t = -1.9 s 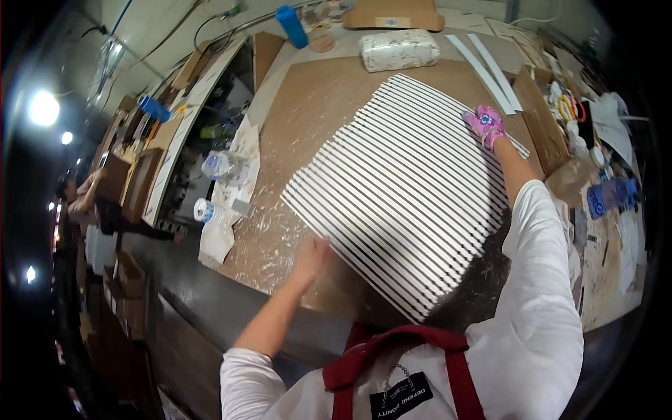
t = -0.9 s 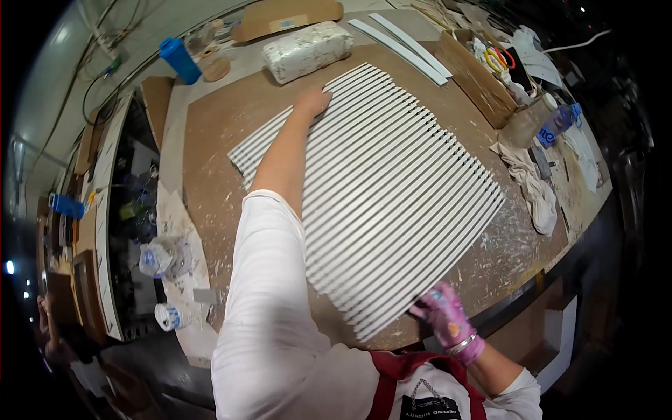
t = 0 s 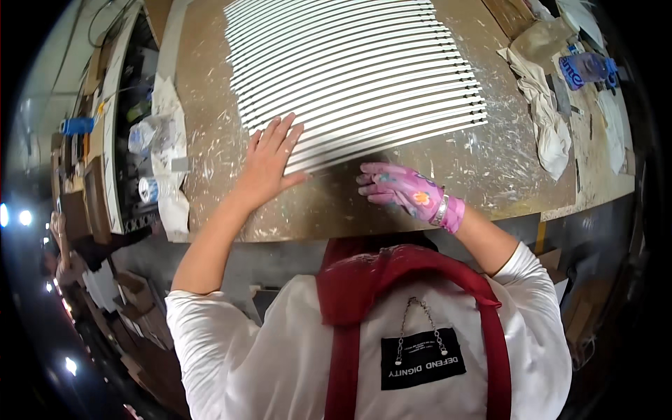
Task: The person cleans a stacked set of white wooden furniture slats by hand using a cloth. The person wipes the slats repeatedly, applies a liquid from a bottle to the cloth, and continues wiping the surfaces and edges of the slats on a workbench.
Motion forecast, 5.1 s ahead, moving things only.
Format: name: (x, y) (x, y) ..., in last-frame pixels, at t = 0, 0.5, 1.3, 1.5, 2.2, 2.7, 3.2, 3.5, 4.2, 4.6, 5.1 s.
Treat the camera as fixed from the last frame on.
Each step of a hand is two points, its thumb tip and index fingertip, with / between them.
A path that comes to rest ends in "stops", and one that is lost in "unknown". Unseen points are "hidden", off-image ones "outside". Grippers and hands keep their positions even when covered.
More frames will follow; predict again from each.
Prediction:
set of white wooden slats: (352, 73) (339, 53) (339, 58) (339, 57) (335, 46) (335, 48) (334, 50) (331, 49) (332, 50) (343, 59) (340, 56)
left hand: (304, 175)/(303, 125) (300, 170)/(307, 133) outside outside (248, 14)/(242, 8) (253, 24)/(231, 20) (245, 32)/(232, 27) (249, 32)/(221, 23) outside outside outside
right hand: (391, 193)/(368, 176) (432, 34)/(418, 25) outside outside outside outside outside outside outside outside outside

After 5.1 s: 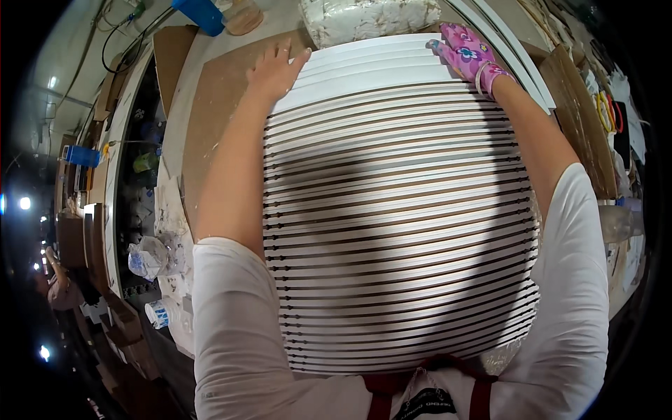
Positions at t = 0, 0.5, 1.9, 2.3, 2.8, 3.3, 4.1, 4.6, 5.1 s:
set of white wooden slats: (395, 194) (391, 196) (396, 204) (394, 204) (396, 203) (399, 204) (401, 213) (399, 208) (389, 212)
left hand: (309, 56)/(287, 43) (301, 72)/(285, 57) (278, 159)/(255, 137) (275, 134)/(255, 121) (267, 131)/(263, 126) (281, 93)/(262, 86) (284, 217)/(265, 197) (278, 196)/(255, 178) (269, 162)/(252, 140)
right hand: (433, 47)/(445, 27) (415, 70)/(417, 42) (497, 122)/(504, 97) (482, 97)/(489, 77) (482, 119)/(493, 89) (486, 137)/(493, 105) (516, 163)/(521, 148) (506, 146)/(513, 134) (521, 157)/(520, 150)

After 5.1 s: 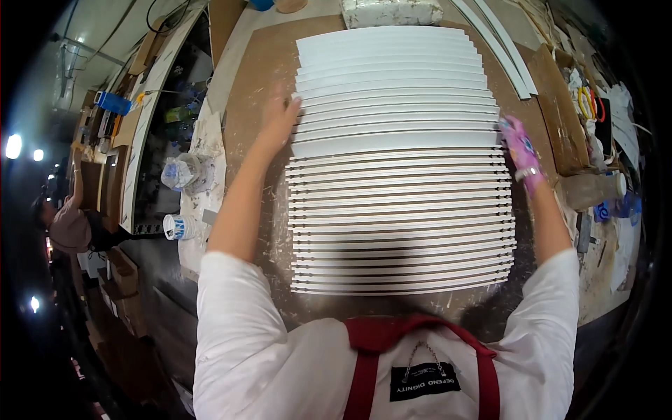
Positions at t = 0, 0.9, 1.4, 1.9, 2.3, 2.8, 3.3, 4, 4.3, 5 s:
set of white wooden slats: (397, 152) (407, 162) (406, 166) (405, 176) (410, 186) (407, 197) (408, 200) (414, 206) (410, 195) (407, 170)
left hand: (313, 98)/(301, 84) (309, 165)/(292, 149) (307, 219)/(297, 204) (313, 223)/(293, 204) (294, 259)/(287, 239) (313, 267)/(291, 246) (311, 292)/(293, 270) (348, 280)/(341, 249) unknown
right hand: (508, 131)/(511, 129) (503, 159)/(511, 145) (511, 213)/(517, 195) (508, 218)/(520, 201) (521, 253)/(526, 232) (508, 265)/(526, 246) (481, 308)/(512, 281) (487, 301)/(510, 282) (477, 295)/(501, 269) (457, 100)/(466, 70)

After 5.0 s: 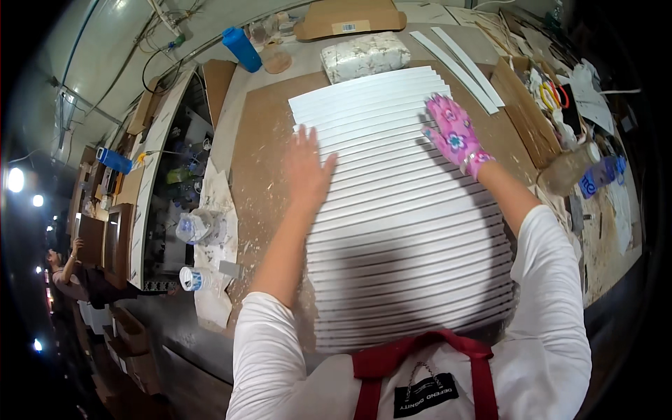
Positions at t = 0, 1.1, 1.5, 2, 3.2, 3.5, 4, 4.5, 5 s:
left hand: (332, 160)/(312, 137) (331, 117)/(317, 103) (354, 159)/(343, 132) (344, 210)/(335, 177) (312, 318)/(299, 300) (304, 313)/(292, 296) (243, 240)/(249, 226) (292, 126)/(305, 129) (267, 104)/(274, 111)
right hand: (427, 131)/(429, 103) (398, 97)/(403, 76) (397, 130)/(395, 108) (458, 138)/(466, 117) (500, 291)/(508, 265) (491, 292)/(503, 264) (518, 219)/(516, 204) (458, 114)/(453, 108) (456, 88)/(458, 86)

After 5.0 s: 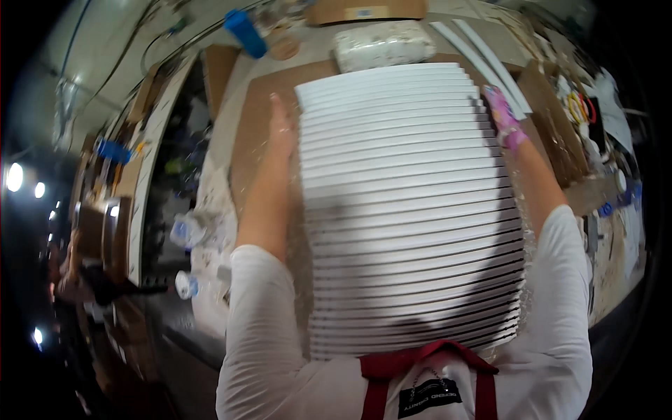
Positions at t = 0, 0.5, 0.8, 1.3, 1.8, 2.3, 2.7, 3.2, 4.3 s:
set of white wooden slats: (407, 199) (398, 197) (406, 198) (405, 222) (400, 219) (413, 228) (425, 258) (415, 259) (361, 249)
left hand: (270, 98)/(278, 105) (290, 86)/(304, 100) (288, 81)/(295, 94) (272, 255)/(279, 244) (273, 264)/(282, 243) (293, 237)/(321, 228) (299, 299)/(311, 275) (305, 317)/(316, 293) (185, 278)/(185, 279)
right hand: (480, 89)/(480, 86) (457, 65)/(457, 69) (452, 81)/(461, 65) (431, 176)/(427, 148) (529, 214)/(518, 203) (513, 227)/(513, 210) (517, 286)/(519, 261) (523, 287)/(524, 267) (244, 279)/(245, 261)

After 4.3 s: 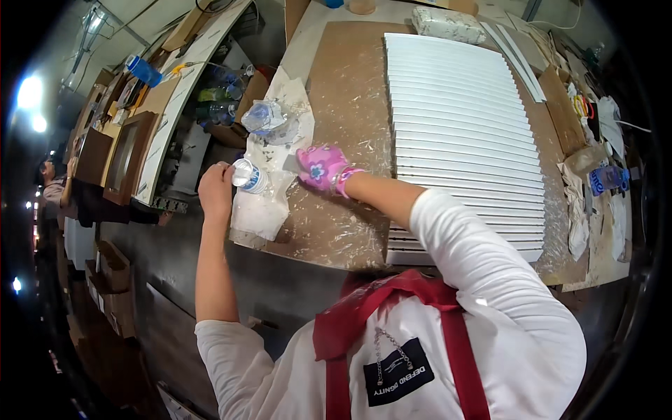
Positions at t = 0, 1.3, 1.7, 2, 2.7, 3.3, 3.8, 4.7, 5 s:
flat gray scraper blade: (293, 164) (236, 161) (243, 157) (247, 164) (255, 161) (261, 169) (269, 155) (257, 163) (264, 171)
narrow white-coated putty knife: (233, 168) (211, 174) (212, 172) (226, 171) (252, 184) (236, 187) (248, 188) (254, 178) (258, 180)
left hand: (235, 171)/(232, 175) (190, 177)/(193, 191) (194, 179)/(197, 186) (213, 186)/(216, 191) (239, 196)/(242, 196) (234, 198)/(236, 198) (238, 201)/(242, 201) (246, 193)/(250, 195) (245, 192)/(248, 194)
right hand: (305, 178)/(307, 162) (246, 171)/(249, 154) (250, 159)/(252, 158) (261, 156)/(257, 165) (268, 158)/(263, 167) (277, 165)/(270, 173) (282, 155)/(279, 153) (267, 156)/(262, 165) (279, 162)/(272, 168)

